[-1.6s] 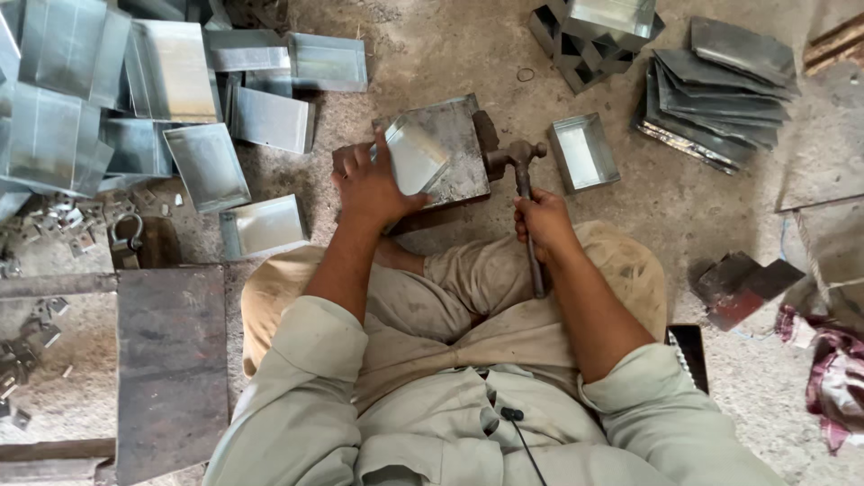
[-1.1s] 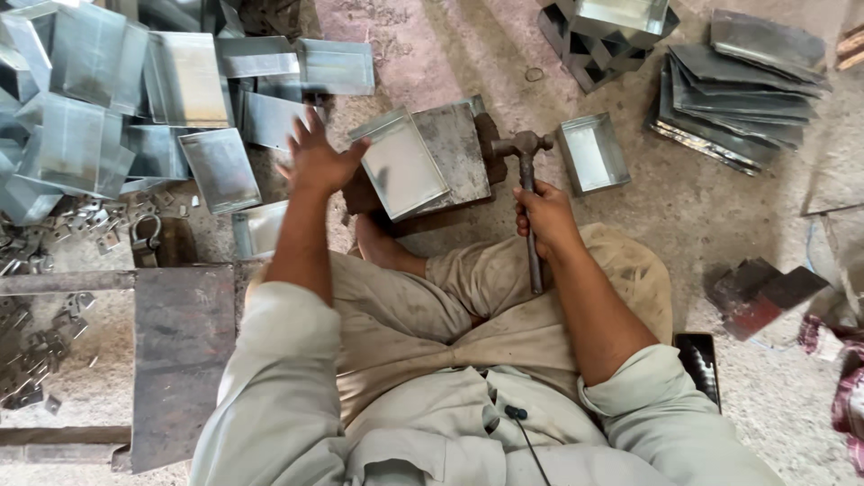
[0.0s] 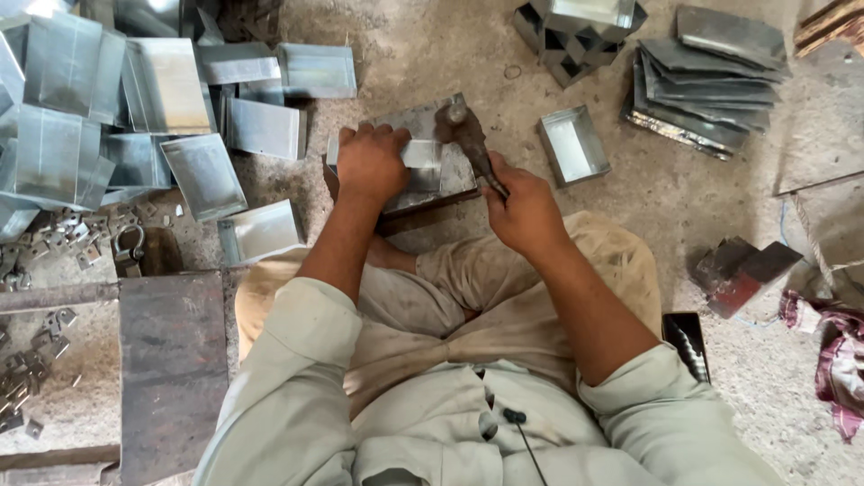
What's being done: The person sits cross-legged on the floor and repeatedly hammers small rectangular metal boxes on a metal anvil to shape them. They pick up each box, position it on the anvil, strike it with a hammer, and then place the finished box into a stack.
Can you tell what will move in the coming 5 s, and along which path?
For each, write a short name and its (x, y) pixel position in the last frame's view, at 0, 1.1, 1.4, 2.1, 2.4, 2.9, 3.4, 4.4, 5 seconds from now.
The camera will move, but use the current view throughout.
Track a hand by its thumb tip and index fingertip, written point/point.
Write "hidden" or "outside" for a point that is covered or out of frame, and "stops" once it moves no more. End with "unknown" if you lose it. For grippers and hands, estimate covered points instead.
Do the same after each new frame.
ball-peen hammer: (477, 153) (697, 133) (449, 77) (528, 139) (510, 187) (499, 162) (474, 181) (490, 173) (485, 210)
rectangular sheet-metal box: (391, 162) (441, 150) (439, 149) (434, 169) (407, 182) (413, 169) (410, 166) (389, 213) (369, 218)
left hand: (395, 156)/(403, 145) (407, 154)/(397, 147) (406, 150)/(399, 142) (404, 161)/(394, 141) (381, 160)/(385, 147) (416, 215)/(385, 137) (414, 213)/(385, 136) (398, 210)/(372, 161) (365, 253)/(359, 162)
right hand: (493, 178)/(500, 142) (680, 136)/(673, 130) (453, 143)/(458, 83) (506, 178)/(514, 149) (500, 211)/(498, 198) (507, 196)/(514, 164) (496, 213)/(494, 184) (498, 209)/(504, 179) (490, 216)/(498, 185)

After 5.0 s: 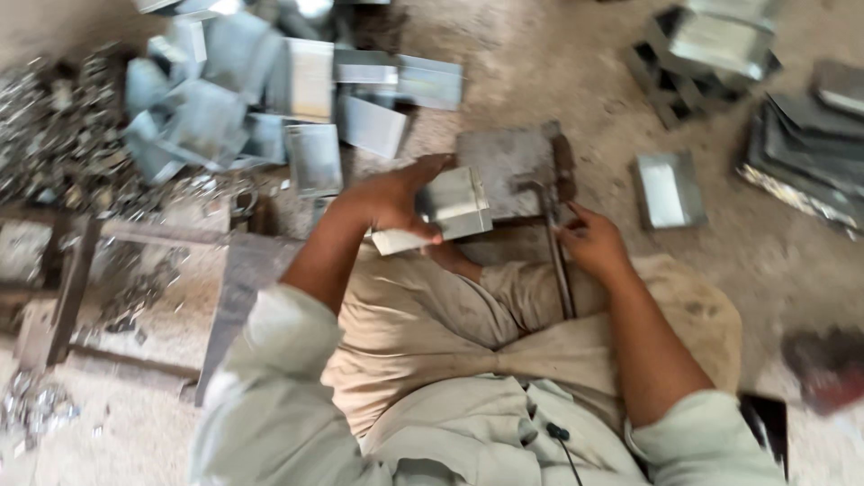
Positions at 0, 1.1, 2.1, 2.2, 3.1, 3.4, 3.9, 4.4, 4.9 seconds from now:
ball-peen hammer: (551, 227) (545, 218) (545, 218) (545, 218) (536, 213) (541, 216) (538, 229) (530, 228) (554, 211)
small sheet-metal box: (670, 190) (670, 190) (637, 161) (620, 145) (441, 111) (441, 111) (441, 111) (437, 76) (471, 149)
left hand: (429, 241)/(440, 158) (406, 133)/(397, 119) (410, 124)/(404, 120) (409, 121)/(409, 123) (395, 141)/(369, 138) (410, 131)/(399, 127) (437, 144)/(434, 129) (445, 113)/(422, 85) (469, 175)/(454, 105)
right hand: (555, 232)/(569, 204) (599, 196)/(604, 199) (636, 149)/(638, 162) (640, 125)/(635, 145) (525, 208)/(552, 182) (528, 201)/(557, 186) (519, 205)/(544, 216) (513, 215)/(542, 229) (550, 202)/(563, 193)

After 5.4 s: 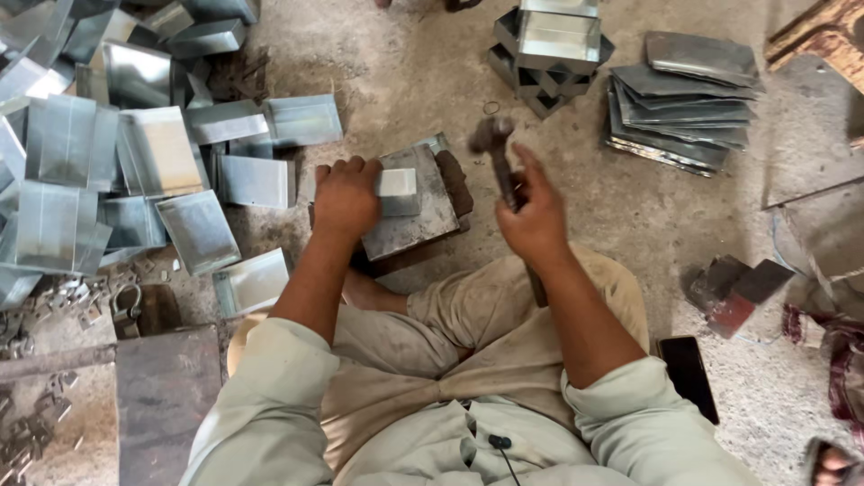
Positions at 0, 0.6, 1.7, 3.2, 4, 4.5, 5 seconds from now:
ball-peen hammer: (506, 175) (501, 164) (473, 196) (471, 215) (452, 189) (495, 212) (501, 215)
small sheet-metal box: (385, 193) (389, 195) (385, 208) (372, 187) (372, 231) (390, 241) (385, 210)
left hand: (366, 190)/(375, 172) (372, 193)/(379, 179) (366, 186)/(365, 168) (399, 233)/(326, 158) (371, 214)/(374, 219) (396, 240)/(365, 184) (401, 224)/(360, 181)
right hand: (500, 202)/(518, 150) (487, 182)/(496, 162) (473, 222)/(474, 192) (450, 245)/(451, 211) (452, 219)/(457, 189) (482, 229)/(489, 194) (488, 221)/(497, 197)

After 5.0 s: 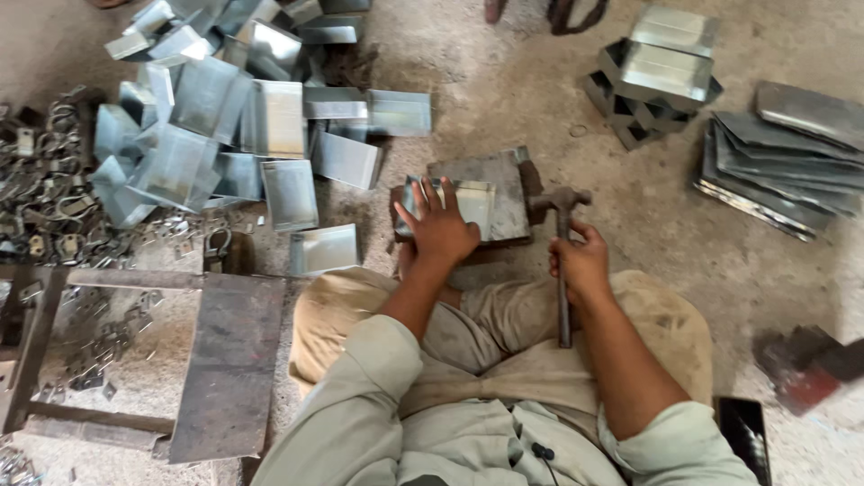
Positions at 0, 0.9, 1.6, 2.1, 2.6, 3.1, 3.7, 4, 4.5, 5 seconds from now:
ball-peen hammer: (563, 240) (569, 218) (597, 197) (557, 214) (557, 227) (551, 221) (697, 261) (532, 236) (539, 196) (523, 212)
small sheet-metal box: (456, 209) (465, 213) (468, 216) (473, 217) (463, 215) (465, 208) (469, 185) (468, 182) (444, 214) (443, 220)
left hand: (469, 225)/(440, 177) (446, 209)/(452, 195) (450, 203)/(458, 197) (453, 205)/(461, 199) (453, 202)/(448, 177) (456, 250)/(446, 171) (479, 234)/(438, 154) (472, 235)/(429, 153) (435, 206)/(440, 214) (440, 214)/(424, 194)
right hand: (553, 241)/(566, 221) (556, 237)/(572, 208) (577, 231)/(604, 203) (545, 238)/(559, 210) (548, 239)/(558, 218) (549, 240)/(561, 213) (639, 251)/(669, 233) (546, 257)/(558, 231) (542, 208)/(561, 190) (526, 222)/(536, 202)

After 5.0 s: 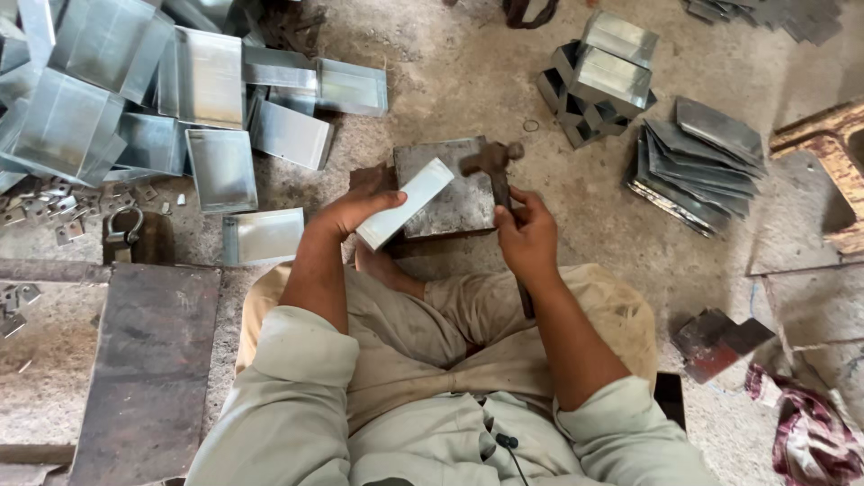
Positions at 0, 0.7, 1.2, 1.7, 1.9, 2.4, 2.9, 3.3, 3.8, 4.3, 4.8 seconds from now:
ball-peen hammer: (502, 197) (639, 215) (506, 203) (528, 181) (507, 203) (501, 220) (481, 216) (481, 216) (481, 216) (481, 216) (492, 212)
small sheet-metal box: (405, 203) (434, 160) (433, 157) (427, 176) (422, 177) (253, 71) hidden hidden hidden hidden hidden
rectangular sheet-metal box: hidden hidden hidden hidden hidden hidden (453, 128) (453, 128) (453, 128) (518, 101) (396, 219)
left hand: (404, 196)/(381, 173) (443, 213)/(398, 128) (440, 213)/(394, 127) (426, 220)/(407, 141) (423, 223)/(405, 154) (267, 141)/(222, 71) (403, 173)/(377, 140) (403, 174)/(369, 147) (430, 183)/(400, 152) (412, 176)/(386, 147) (381, 181)/(383, 154)
right hand: (497, 206)/(506, 186) (591, 230)/(625, 208) (504, 222)/(514, 197) (522, 205)/(536, 180) (502, 218)/(509, 200) (494, 232)/(505, 206) (498, 210)/(511, 186) (519, 177)/(520, 162) (488, 183)/(480, 172) (532, 139)/(541, 137) (481, 229)/(505, 194)

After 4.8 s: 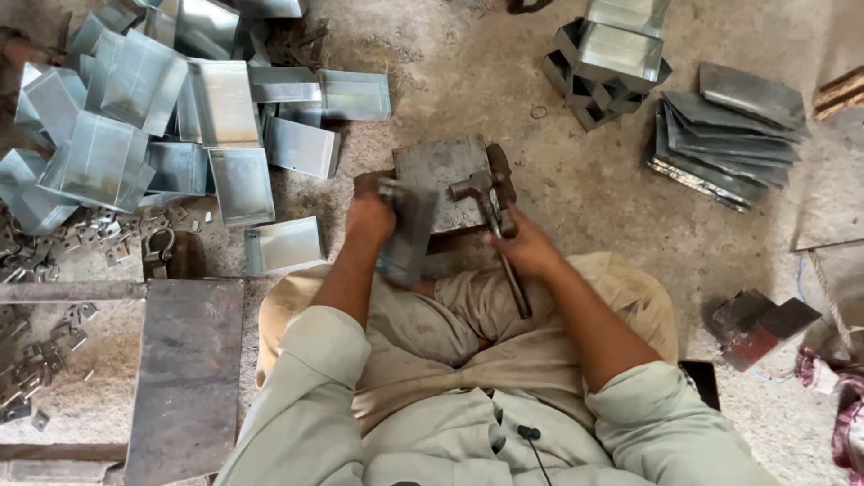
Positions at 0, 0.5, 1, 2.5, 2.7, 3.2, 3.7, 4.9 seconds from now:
ball-peen hammer: (494, 221) (588, 158) (824, 277) (437, 139) (433, 167) (532, 163) (550, 170) (543, 180)
rectangular sheet-metal box: (405, 232) (405, 204) (408, 209) (463, 184) (464, 183) (462, 186) (453, 184) (421, 188)
left hand: (386, 197)/(387, 171) (443, 189)/(456, 167) (425, 204)/(434, 189) (439, 178)/(428, 172) (443, 177)/(429, 173) (438, 179)/(432, 168) (439, 178)/(434, 164) (444, 173)/(450, 169)
right hand: (486, 238)/(510, 201) (563, 197)/(590, 168) outside (464, 169)/(467, 128) (462, 193)/(458, 154) (536, 192)/(568, 145) (550, 198)/(558, 166) (532, 201)/(546, 169)

